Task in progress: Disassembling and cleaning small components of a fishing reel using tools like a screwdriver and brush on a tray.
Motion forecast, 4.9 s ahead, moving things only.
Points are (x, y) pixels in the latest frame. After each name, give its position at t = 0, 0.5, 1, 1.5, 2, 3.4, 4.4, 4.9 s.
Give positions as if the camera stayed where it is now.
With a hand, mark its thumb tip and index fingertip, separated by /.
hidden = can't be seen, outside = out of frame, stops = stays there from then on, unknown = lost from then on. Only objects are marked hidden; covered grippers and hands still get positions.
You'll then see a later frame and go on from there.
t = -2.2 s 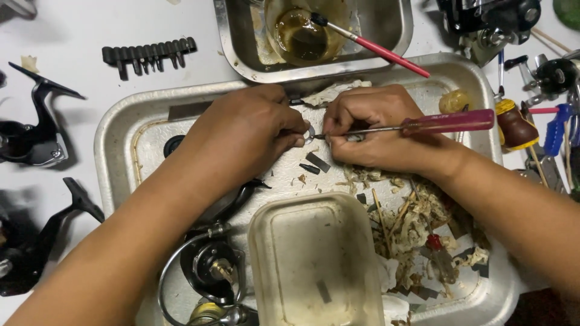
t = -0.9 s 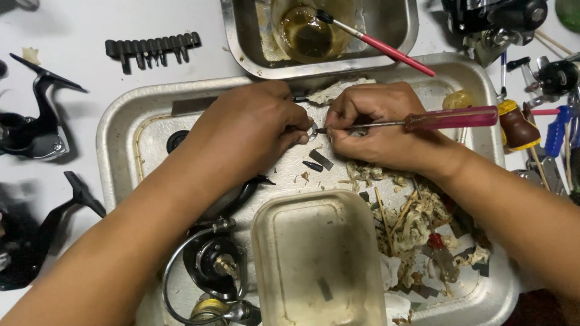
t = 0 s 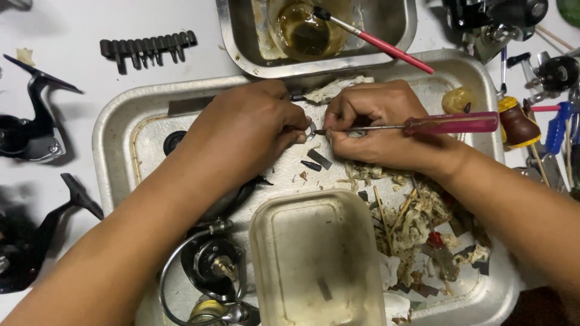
screwdriver with translucent magenta handle: (415, 126) (416, 119) (415, 122) (414, 125) (413, 123) (412, 124) (523, 100) (452, 212)
crumpled stained tissue: (334, 89) (334, 89) (334, 89) (334, 89) (334, 89) (334, 89) (334, 89) (357, 109)
small silver metal ring: (310, 129) (309, 130) (310, 130) (311, 130) (310, 130) (309, 130) (299, 138) (299, 138)
left hand: (297, 136)/(305, 131) (298, 136)/(306, 131) (298, 136)/(303, 133) (299, 137)/(305, 130) (298, 136)/(301, 134) (299, 136)/(297, 136) (270, 121)/(285, 117) (347, 121)/(354, 115)
right hand: (333, 132)/(353, 140) (329, 128)/(350, 135) (333, 131)/(352, 137) (332, 133)/(354, 141) (331, 133)/(352, 139) (331, 131)/(352, 139) (401, 167)/(412, 123) (436, 238)/(423, 181)

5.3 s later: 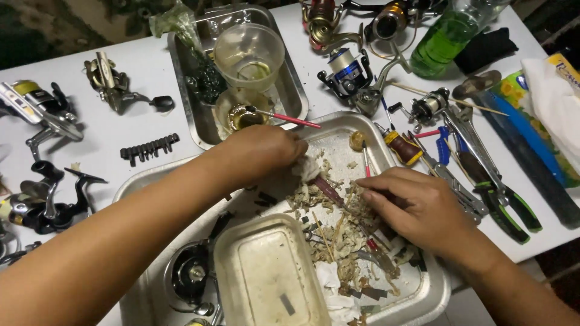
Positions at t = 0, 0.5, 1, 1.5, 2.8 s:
crumpled stained tissue: (306, 167) (301, 153) (289, 170) (283, 139) hidden
left hand: (286, 159)/(286, 156) (278, 162)/(293, 155) (273, 170)/(284, 154) (276, 174)/(275, 113) (47, 227)/outside
right hand: (360, 194)/(352, 182) (297, 158)/(294, 147) (286, 170)/(280, 168) (282, 160)/(283, 145) (356, 207)/(315, 190)

